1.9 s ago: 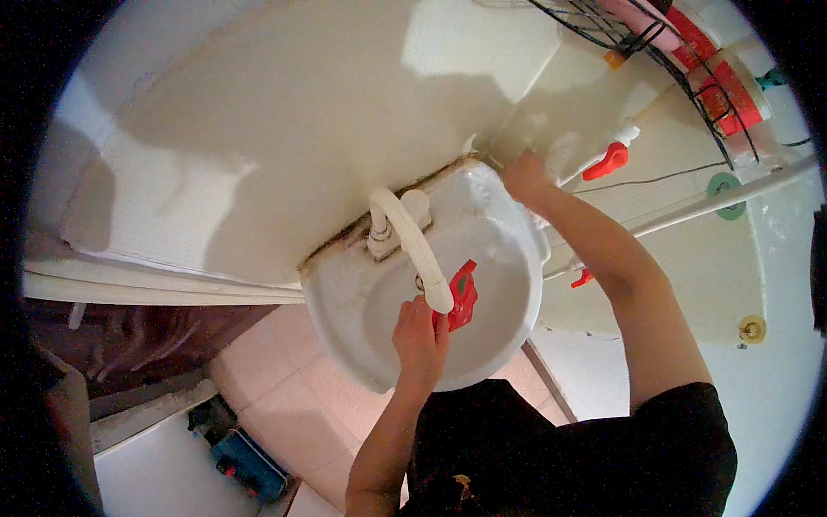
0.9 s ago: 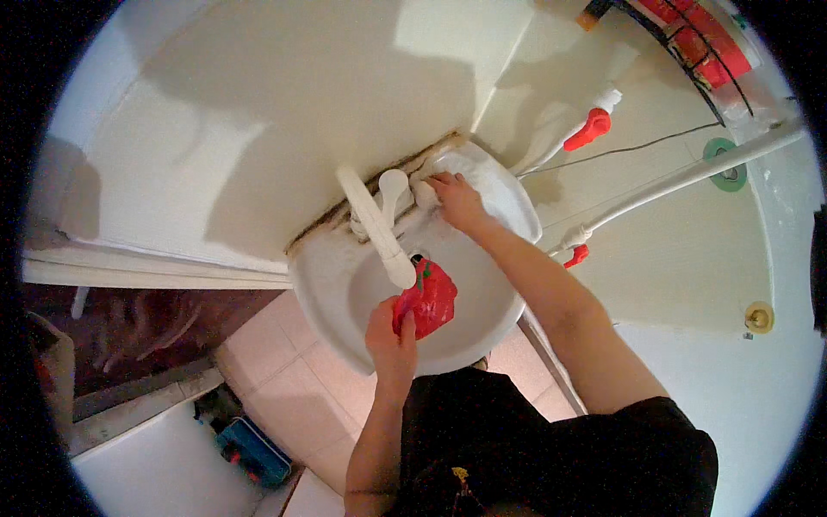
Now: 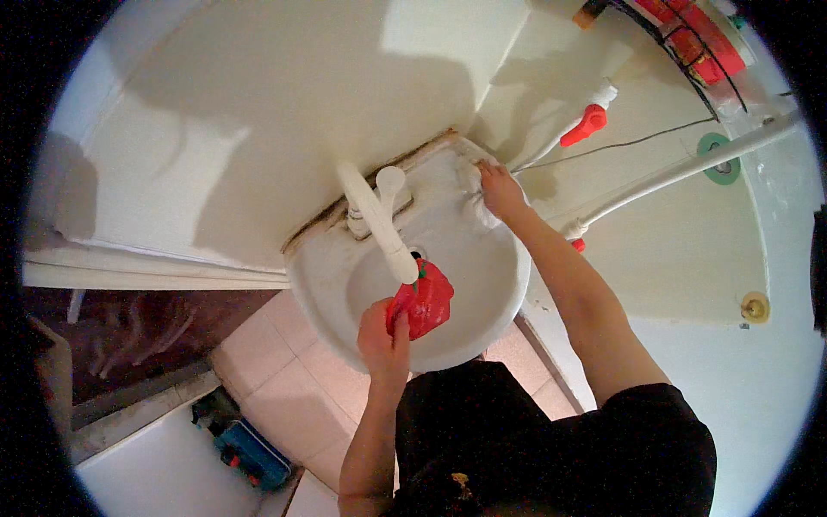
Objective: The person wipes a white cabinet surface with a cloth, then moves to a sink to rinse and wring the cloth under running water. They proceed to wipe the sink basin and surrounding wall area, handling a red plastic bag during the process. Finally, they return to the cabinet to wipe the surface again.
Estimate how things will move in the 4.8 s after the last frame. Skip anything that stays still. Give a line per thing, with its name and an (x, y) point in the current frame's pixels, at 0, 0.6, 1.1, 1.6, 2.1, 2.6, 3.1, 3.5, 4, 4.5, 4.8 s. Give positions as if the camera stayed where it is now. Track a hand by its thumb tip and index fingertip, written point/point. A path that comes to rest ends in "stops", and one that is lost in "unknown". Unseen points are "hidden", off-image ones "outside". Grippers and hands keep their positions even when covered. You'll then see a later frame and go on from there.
red plastic bag: (425, 300) (421, 306) (420, 304) (439, 281) (470, 161) (458, 145) (443, 158) stops
white cloth: (479, 194) (445, 167) (468, 178) (482, 209) (518, 258) (531, 278) (521, 273) (533, 203) (532, 193) (563, 178) (540, 190)
left hand: (401, 310)/(397, 300) (398, 315)/(393, 306) (393, 309)/(389, 300) (420, 286)/(414, 275) (455, 161)/(441, 134) (443, 139)/(452, 119) (509, 259)/(498, 221) (545, 219)/(520, 191) (540, 206)/(527, 188) (577, 194)/(555, 163) (555, 201)/(533, 184)
right hand: (484, 183)/(480, 164) (442, 190)/(432, 168) (466, 182)/(457, 161) (493, 210)/(474, 187) (510, 280)/(516, 244) (538, 273)/(539, 256) (535, 260)/(531, 250) (566, 272)/(556, 259) (583, 289)/(571, 277) (583, 289)/(571, 277) (595, 290)/(583, 277)

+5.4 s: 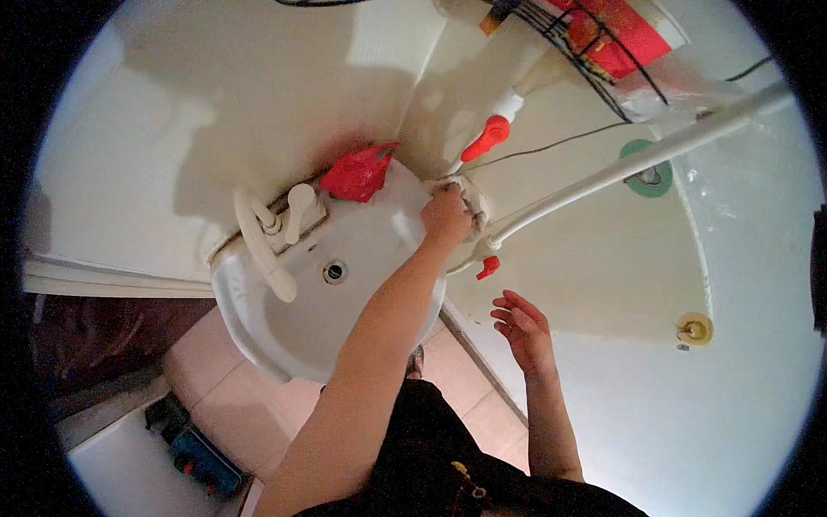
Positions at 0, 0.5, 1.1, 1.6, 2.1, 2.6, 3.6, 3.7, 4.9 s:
white cloth: (464, 202) (484, 183) (450, 244) (339, 328) (322, 325) (335, 324) (342, 312) (342, 312) (295, 301)
left hand: (471, 206)/(456, 189) (489, 177)/(473, 153) (451, 235)/(433, 220) (334, 319)/(320, 312) (320, 323)/(303, 311) (372, 343)/(358, 324) (319, 290)/(309, 286) (307, 286)/(301, 285) (291, 293)/(285, 282)
right hand: (516, 305)/(507, 288) (519, 303)/(508, 286) (512, 297)/(501, 278) (314, 236)/(312, 226) (320, 220)/(314, 223) (338, 285)/(325, 284) (347, 282)/(331, 284) (348, 283)/(334, 284) (326, 246)/(303, 223)

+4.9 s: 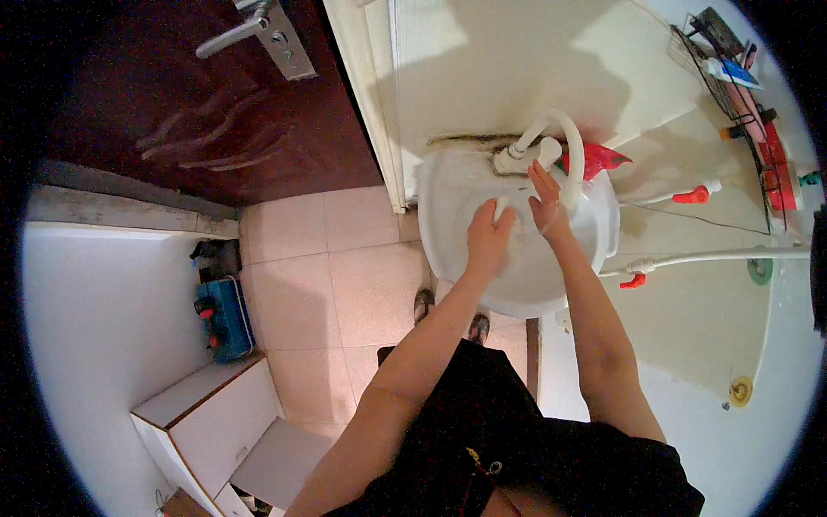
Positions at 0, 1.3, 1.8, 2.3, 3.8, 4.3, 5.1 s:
white cloth: (504, 216) (550, 229) (573, 223) (563, 214) (566, 218) (524, 232) (277, 464)
left hand: (511, 207)/(501, 197) (570, 236)/(556, 216) (585, 223)/(562, 211) (556, 205)/(553, 209) (548, 211)/(548, 212) (514, 218)/(510, 214) (274, 477)/(267, 464)
right hand: (532, 193)/(530, 165) (567, 227)/(533, 213) (562, 206)/(548, 196) (556, 218)/(551, 207) (558, 207)/(562, 206) (515, 226)/(518, 225) (263, 462)/(257, 439)

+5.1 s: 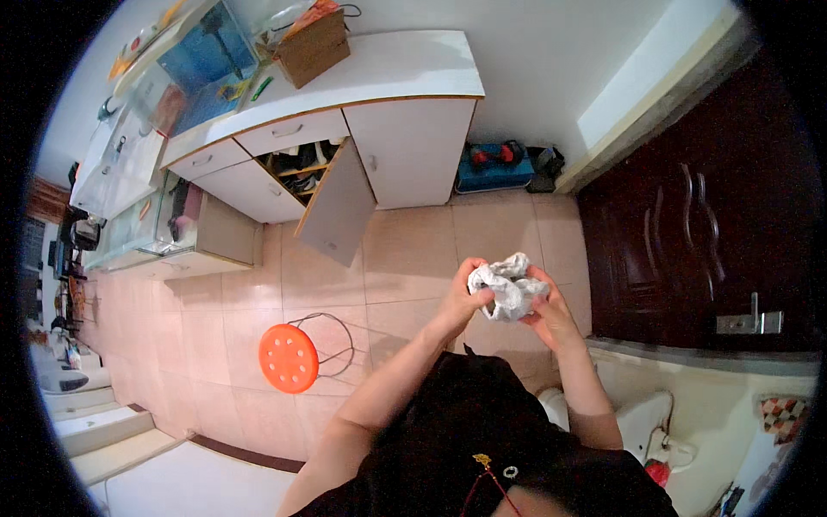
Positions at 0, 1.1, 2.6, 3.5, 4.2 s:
white cloth: (508, 287) (446, 128) (400, 90) (417, 46) (444, 45)
left hand: (492, 279)/(487, 262) (388, 195)/(387, 192) (307, 167)/(298, 175) (273, 95)/(245, 87) (285, 73)/(249, 60)
right hand: (544, 286)/(531, 265) (465, 115)/(439, 105) (404, 101)/(406, 84) (424, 48)/(425, 42) (448, 47)/(452, 42)

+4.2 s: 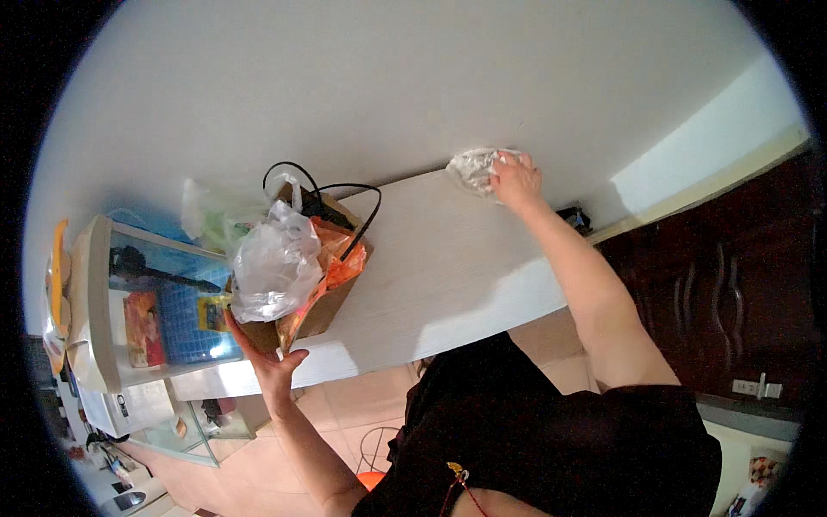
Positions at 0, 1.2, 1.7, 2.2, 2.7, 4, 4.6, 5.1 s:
white cloth: (481, 172) (515, 203) (516, 186) (525, 196) (531, 210) (462, 217) (363, 208) (502, 189)
cardboard box stuffed with plastic bags: (295, 274) (299, 272) (299, 276) (298, 280) (290, 282) (394, 354) (351, 347) (353, 211)
left hand: (309, 354)/(226, 308) (308, 340)/(234, 305) (309, 338)/(231, 309) (309, 333)/(227, 313) (305, 337)/(223, 320) (362, 409)/(308, 380) (340, 413)/(267, 373) (330, 270)/(276, 222)
right hand: (489, 177)/(490, 164) (536, 224)/(526, 200) (537, 198)/(528, 178) (547, 213)/(537, 193) (552, 224)/(539, 207) (465, 228)/(459, 204) (352, 246)/(336, 227) (508, 206)/(510, 185)

